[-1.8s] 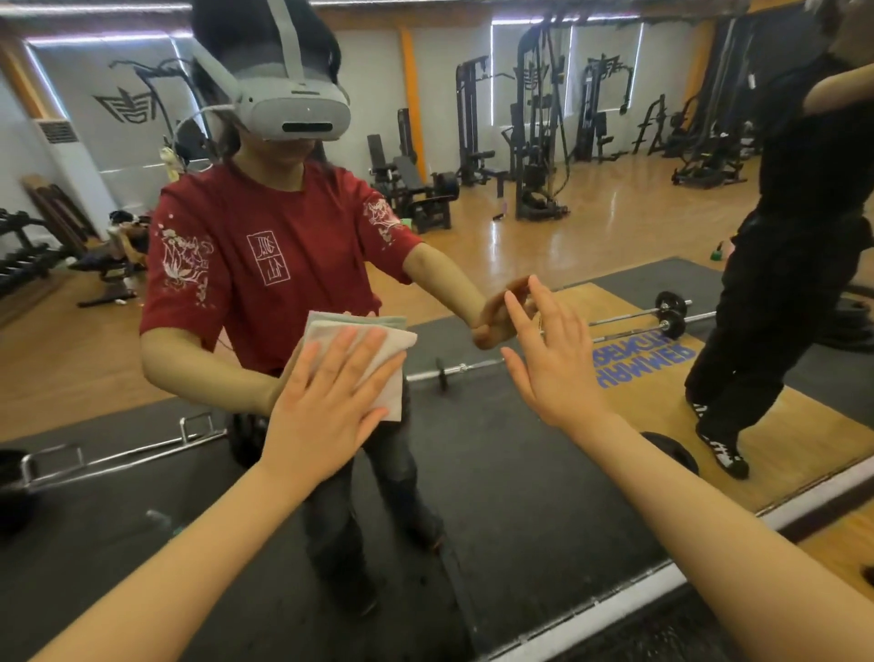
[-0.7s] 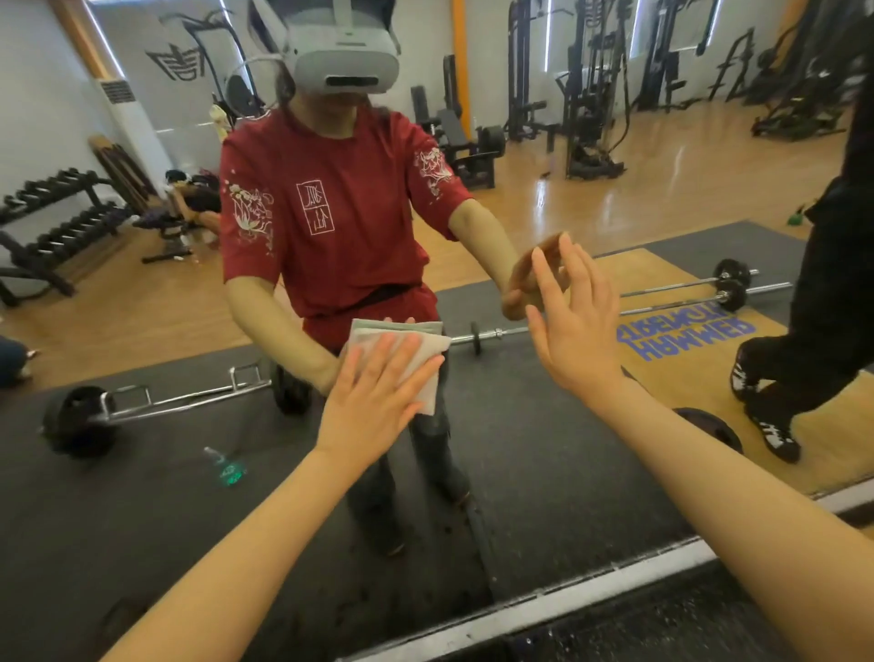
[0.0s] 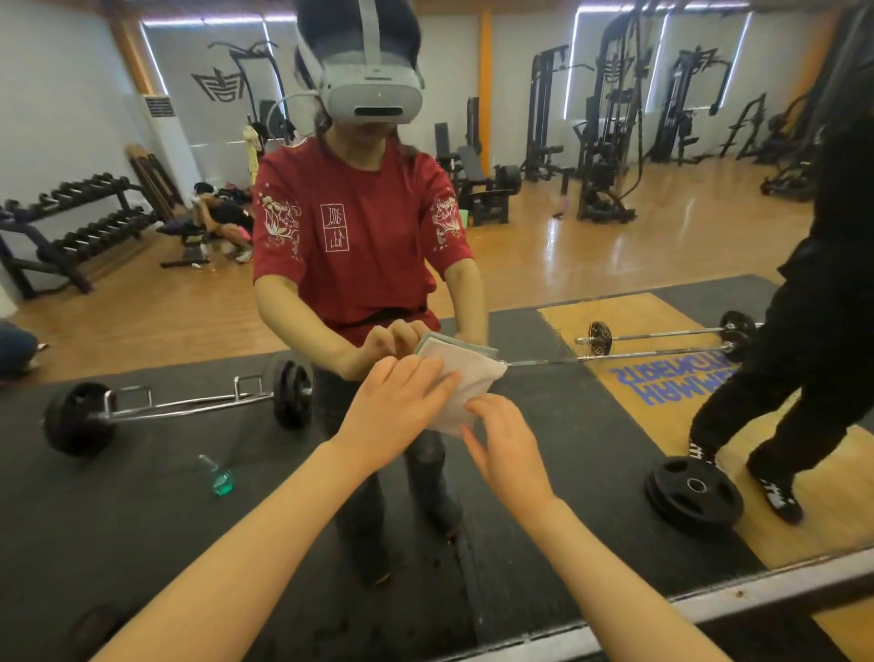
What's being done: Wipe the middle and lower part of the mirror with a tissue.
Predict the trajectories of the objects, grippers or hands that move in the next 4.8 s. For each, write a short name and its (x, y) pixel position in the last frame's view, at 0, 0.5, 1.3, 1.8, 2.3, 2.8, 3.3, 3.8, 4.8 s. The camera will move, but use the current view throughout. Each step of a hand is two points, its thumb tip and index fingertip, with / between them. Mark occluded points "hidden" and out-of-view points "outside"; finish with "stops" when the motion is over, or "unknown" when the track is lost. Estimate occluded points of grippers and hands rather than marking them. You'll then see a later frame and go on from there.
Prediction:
folded white tissue: (455, 385) (451, 382) (523, 329) (545, 240) (581, 187) (540, 300) (578, 320) (621, 335) (498, 366)
left hand: (424, 391)/(453, 364) (420, 340)/(433, 301) (445, 280)/(459, 227) stops
right hand: (461, 433)/(466, 402) (422, 419)/(463, 365) (494, 331)/(516, 291) (503, 250)/(527, 192) (536, 202)/(559, 134) (498, 307)/(527, 254) (555, 313)/(594, 285) (611, 323)/(652, 312) (459, 382)/(489, 330)

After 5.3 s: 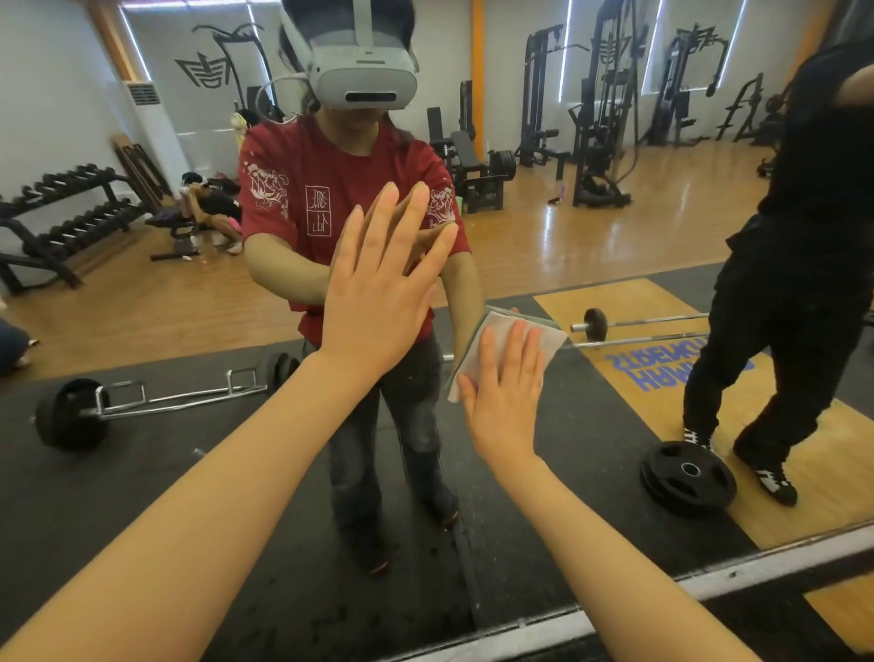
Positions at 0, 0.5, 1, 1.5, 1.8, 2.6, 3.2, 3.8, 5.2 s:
folded white tissue: (508, 358) (485, 334) (483, 338) (483, 337) (484, 363) (451, 323) (443, 362) (505, 385) (487, 432)
left hand: (421, 268)/(442, 213) (372, 358)/(376, 294) (400, 446)/(382, 394) (411, 423)/(388, 383) (412, 418)/(390, 383) (413, 429)/(377, 389) (417, 432)/(375, 388) (411, 425)/(375, 388) (408, 427)/(377, 392)
right hand: (464, 375)/(493, 324) (448, 358)/(451, 303) (447, 358)/(452, 304) (444, 353)/(455, 298) (444, 380)/(455, 324) (411, 345)/(412, 281) (411, 387)/(403, 337) (468, 397)/(474, 357) (455, 440)/(462, 402)

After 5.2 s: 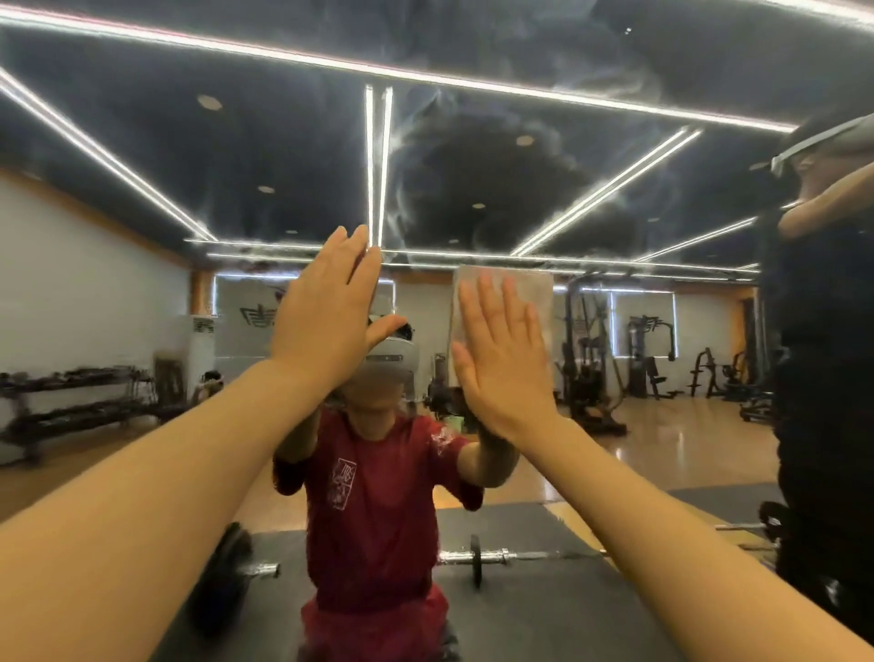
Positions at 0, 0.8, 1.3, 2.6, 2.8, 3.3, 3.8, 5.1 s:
folded white tissue: (501, 328) (481, 327) (368, 241) (457, 241) (281, 189) (290, 271) (313, 362) (416, 398)
left hand: (399, 320)/(370, 250) (470, 374)/(473, 335) (392, 269)/(389, 205) (499, 270)/(509, 221) (326, 197)/(291, 133) (336, 286)/(326, 232) (352, 390)/(352, 329) (399, 414)/(403, 339)
right hand: (458, 338)/(469, 279) (537, 342)/(562, 275) (516, 341)/(547, 289) (530, 340)/(546, 294) (529, 339)/(547, 296) (530, 336)/(550, 296) (535, 334)/(550, 294) (427, 419)/(429, 376)

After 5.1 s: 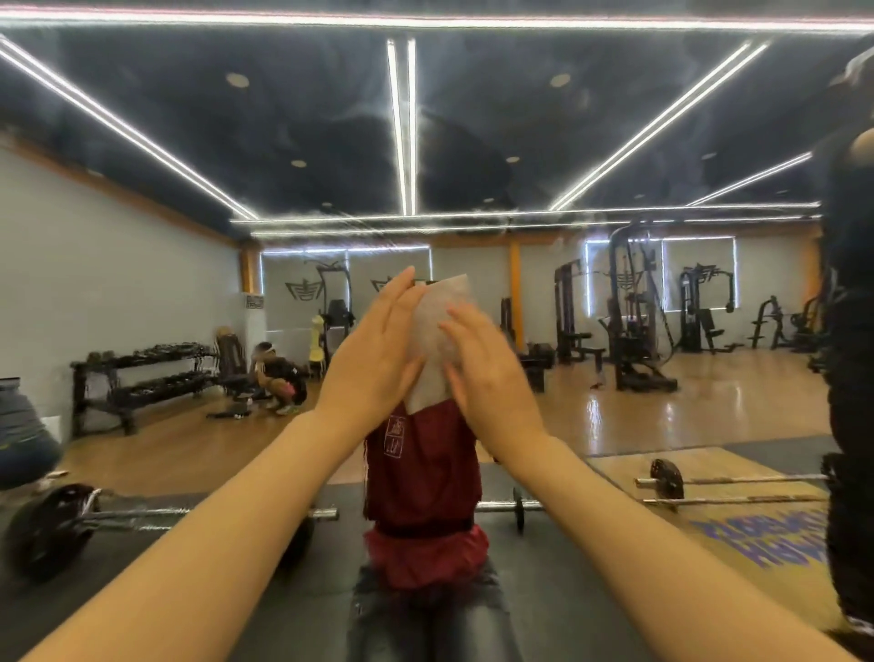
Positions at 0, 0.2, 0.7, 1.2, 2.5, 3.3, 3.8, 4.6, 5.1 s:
folded white tissue: (436, 341) (441, 344) (481, 355) (599, 376) (565, 385) (401, 409) (404, 409) (308, 454) (245, 319)
left hand: (422, 356)/(421, 288) (359, 347)/(356, 295) (372, 334)/(343, 290) (375, 334)/(343, 290) (361, 334)/(341, 291) (367, 442)/(375, 396) (392, 441)/(391, 372) (326, 490)/(316, 424) (280, 345)/(247, 285)
right hand: (447, 360)/(447, 321) (433, 374)/(418, 332) (443, 383)/(447, 331) (562, 388)/(590, 342) (527, 401)/(556, 352) (394, 419)/(404, 349) (442, 422)/(459, 364) (377, 401)/(400, 340) (365, 406)/(392, 336)

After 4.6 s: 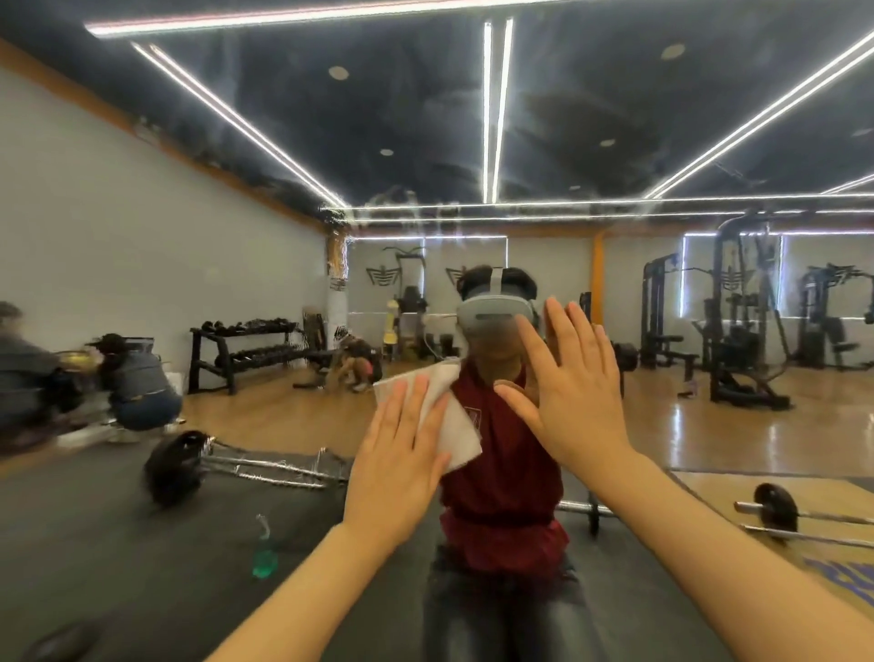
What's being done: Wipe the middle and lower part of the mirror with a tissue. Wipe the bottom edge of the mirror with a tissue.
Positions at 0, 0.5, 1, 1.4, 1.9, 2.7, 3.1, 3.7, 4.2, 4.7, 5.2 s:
folded white tissue: (427, 420) (379, 286) (402, 290) (386, 221) (373, 207) (373, 323) (283, 391) (313, 388) (232, 295) outside (145, 260)
left hand: (443, 457)/(436, 392) (408, 313)/(384, 253) (432, 320)/(429, 262) (420, 244)/(403, 187) (413, 224)/(386, 164) (400, 349)/(371, 295) (323, 390)/(273, 358) (344, 412)/(313, 360) (261, 330)/(233, 252) (38, 243)/(13, 174) (149, 297)/(156, 239)
right hand: (503, 375)/(527, 315) (488, 379)/(520, 310) (453, 390)/(476, 318) (452, 390)/(474, 317) (452, 392)/(475, 321) (452, 392)/(474, 321) (451, 390)/(474, 321) (455, 389)/(475, 320) (410, 314)/(420, 258) (285, 283)/(305, 249) (258, 348)/(294, 286)

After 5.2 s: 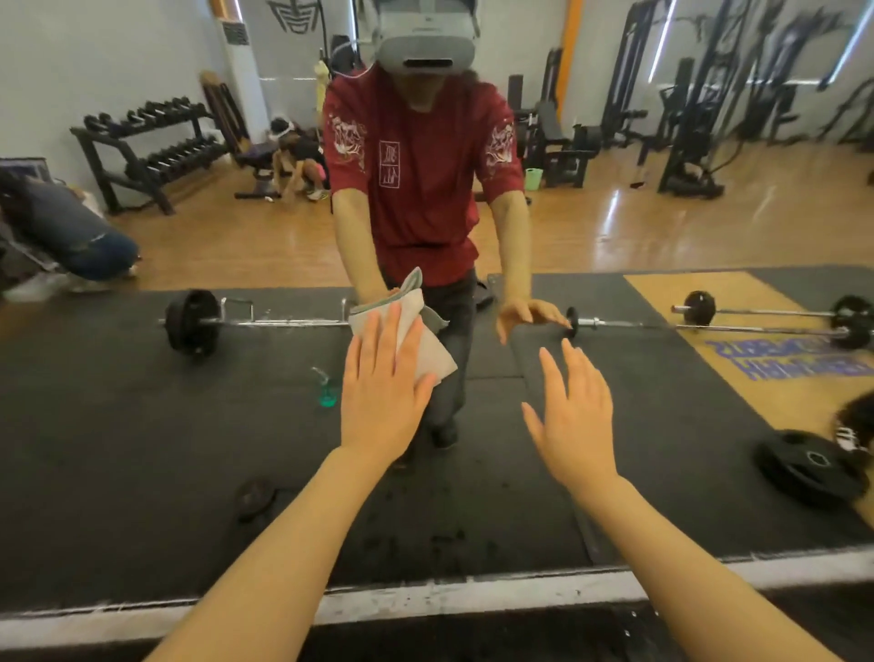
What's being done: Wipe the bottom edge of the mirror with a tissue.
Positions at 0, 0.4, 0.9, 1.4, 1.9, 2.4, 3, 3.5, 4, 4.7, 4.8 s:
folded white tissue: (402, 338) (399, 344) (396, 343) (456, 269) (505, 292) (530, 334) (526, 392) (508, 402) (489, 411) (462, 396) (441, 390)
left hand: (423, 376)/(407, 318) (427, 372)/(411, 322) (428, 363)/(414, 319) (485, 290)/(487, 237) (527, 323)/(543, 268) (541, 361)/(563, 316) (530, 413)/(556, 381) (512, 422)/(534, 391) (496, 427)/(515, 397) (472, 416)/(489, 381) (452, 411)/(467, 374)
right hand: (528, 409)/(550, 357) (495, 405)/(524, 361) (512, 401)/(532, 357) (558, 391)/(584, 353) (564, 393)/(583, 354) (572, 407)/(605, 357) (597, 419)/(615, 368) (600, 421)/(613, 369) (595, 420)/(615, 369) (506, 444)/(551, 384) (500, 447)/(543, 381)

